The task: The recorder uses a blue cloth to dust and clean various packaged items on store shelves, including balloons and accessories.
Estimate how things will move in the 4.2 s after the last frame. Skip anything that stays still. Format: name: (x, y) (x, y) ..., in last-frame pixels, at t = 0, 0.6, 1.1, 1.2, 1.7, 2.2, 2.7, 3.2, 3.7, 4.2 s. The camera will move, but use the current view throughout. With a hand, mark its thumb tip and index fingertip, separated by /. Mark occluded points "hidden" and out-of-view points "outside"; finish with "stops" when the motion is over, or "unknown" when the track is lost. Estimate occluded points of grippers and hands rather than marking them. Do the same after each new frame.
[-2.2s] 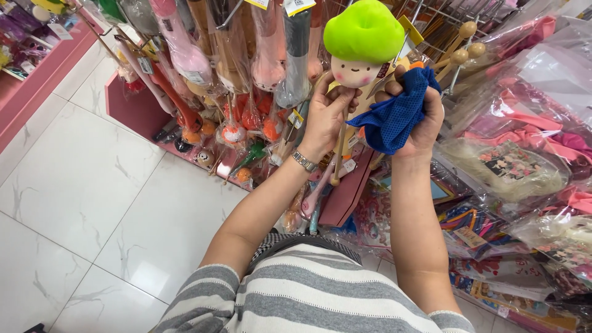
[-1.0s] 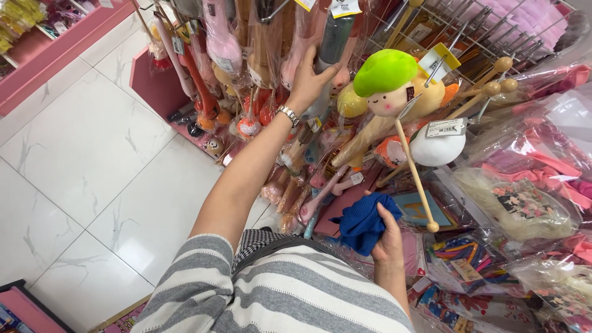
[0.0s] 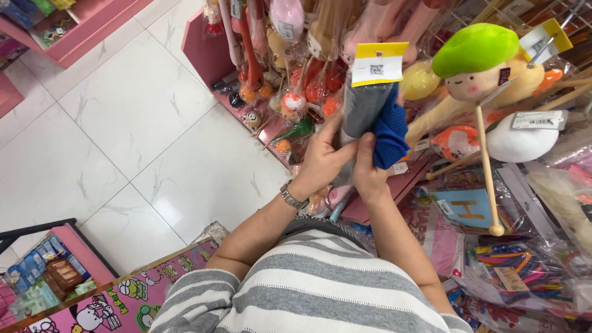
blue cloth: (390, 132) (345, 151) (314, 173) (325, 145) (322, 157) (383, 190) (393, 180) (391, 159) (382, 157) (374, 158)
packaged light-gray plush stick with dark handle: (361, 120) (284, 144) (217, 138) (226, 130) (271, 120) (374, 102) (413, 54) (410, 37) (409, 19) (402, 41)
packaged pink plush stick: (286, 13) (286, 13) (286, 13) (286, 13) (286, 13) (286, 13) (286, 13) (286, 13) (286, 13) outside
left hand: (358, 143)/(350, 105) (304, 155)/(303, 117) (262, 145)/(254, 105) (276, 143)/(255, 102) (299, 134)/(282, 105) (374, 109)/(372, 81) (400, 65)/(400, 43) (393, 57)/(396, 45) (392, 57)/(385, 33) outside
right hand: (369, 136)/(386, 113) (338, 149)/(330, 139) (320, 155)/(312, 149) (337, 135)/(325, 127) (311, 164)/(314, 148) (387, 189)/(389, 179) (401, 179)/(399, 169) (400, 158)/(398, 150) (392, 155)/(389, 149) (382, 154)/(378, 149)

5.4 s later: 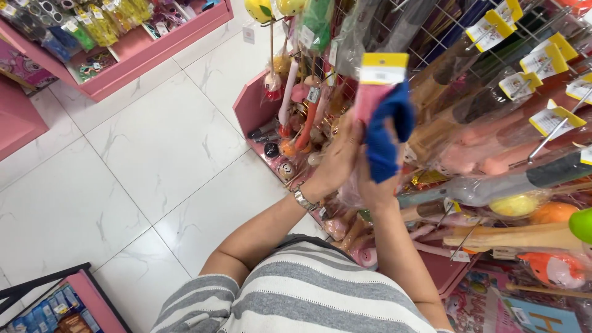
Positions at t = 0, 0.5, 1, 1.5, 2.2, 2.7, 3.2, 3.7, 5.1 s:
blue cloth: (388, 131) (355, 172) (349, 163) (387, 221) (394, 215) (391, 210) (385, 211) (395, 222) (418, 230)
packaged pink plush stick: (364, 125) (313, 118) (340, 119) (424, 139) (484, 126) (486, 127) (496, 115) (550, 96) (550, 96)
packaged brown monkey plush stick: (451, 120) (451, 120) (451, 120) (451, 120) (451, 120) (451, 120) (451, 120) (451, 120) (448, 165)
left hand: (358, 126)/(364, 105) (303, 107)/(319, 93) (327, 118)/(332, 100) (397, 133)/(400, 114) (439, 119)/(440, 104) (430, 124)/(432, 113) (441, 117)/(443, 102) (469, 166)/(467, 118) (446, 176)/(458, 146)
right hand: (373, 143)/(385, 124) (358, 175)/(360, 164) (341, 168)/(348, 155) (390, 217)/(392, 208) (398, 214)/(400, 208) (394, 208)/(392, 204) (390, 211)/(387, 206) (401, 222)/(403, 216) (417, 227)/(418, 219)

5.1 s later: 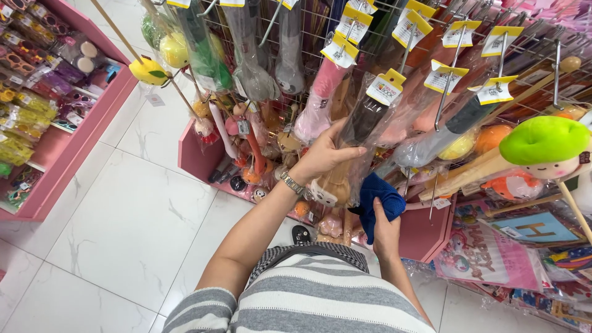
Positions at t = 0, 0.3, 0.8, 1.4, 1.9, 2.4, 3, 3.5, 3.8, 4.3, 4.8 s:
blue cloth: (379, 202) (408, 169) (351, 177) (384, 172) (323, 216) (386, 215) (385, 212) (386, 209) (386, 209) (375, 201) (363, 192)
packaged brown monkey plush stick: (350, 148) (348, 150) (326, 145) (298, 145) (364, 176) (366, 163) (369, 162) (372, 163) (371, 160) (363, 115) (331, 115)
left hand: (362, 151)/(361, 118) (362, 156)/(358, 121) (341, 150)/(330, 107) (302, 134)/(288, 121) (366, 172)/(365, 144) (378, 157)/(370, 128) (377, 157)/(370, 131) (377, 161)/(375, 136) (378, 158)/(378, 139) (376, 118)/(362, 90) (300, 120)/(293, 110)
right hand: (376, 199)/(375, 191) (399, 174)/(417, 158) (344, 197)/(342, 178) (374, 176)/(379, 161) (375, 192)/(356, 179) (384, 202)/(375, 194) (390, 201)/(377, 191) (388, 198)/(376, 190) (388, 198)/(377, 190) (389, 192)/(380, 185) (373, 182)/(362, 177)

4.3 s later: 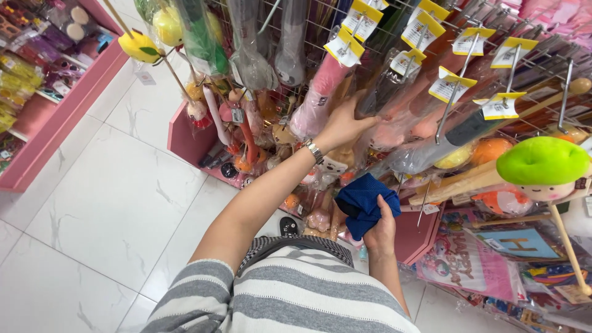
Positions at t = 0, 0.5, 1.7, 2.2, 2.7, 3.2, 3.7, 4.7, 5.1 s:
blue cloth: (365, 203) (355, 192) (306, 184) (291, 127) (236, 157) (270, 126) (276, 157) (300, 183) (305, 181)
packaged brown monkey plush stick: (365, 116) (344, 108) stops
packaged gray plush stick: (248, 46) (248, 46) (203, 91) (197, 121) (127, 86) (169, 109) (178, 110) (250, 101) (263, 98)
left hand: (378, 120)/(368, 89) (301, 112)/(295, 101) (242, 83)/(231, 58) (247, 128)/(235, 91) (198, 109)/(182, 77) (214, 118)/(212, 91) (224, 126)/(208, 91) (277, 117)/(266, 78) (285, 110)/(275, 74)
right hand: (381, 196)/(373, 188) (366, 184)/(356, 178) (311, 177)/(306, 172) (281, 133)/(287, 117) (239, 171)/(231, 147) (256, 132)/(261, 122) (270, 162)/(277, 147) (296, 187)/(299, 185) (303, 184)/(304, 186)

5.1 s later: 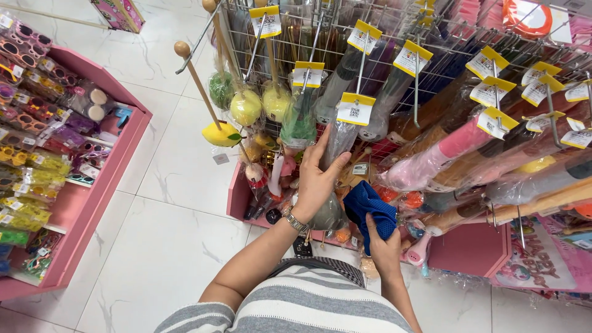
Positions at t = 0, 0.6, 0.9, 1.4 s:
blue cloth: (369, 212) (372, 202) (380, 204) (358, 193)
packaged gray plush stick: (337, 157) (336, 108) (339, 99) (339, 99)
left hand: (348, 157)/(328, 124) (351, 99)/(329, 71) (334, 127)/(307, 108) (305, 105)/(290, 78)
right hand: (369, 217)/(368, 216) (374, 206)/(376, 208) (379, 205)/(380, 200) (359, 197)/(362, 193)

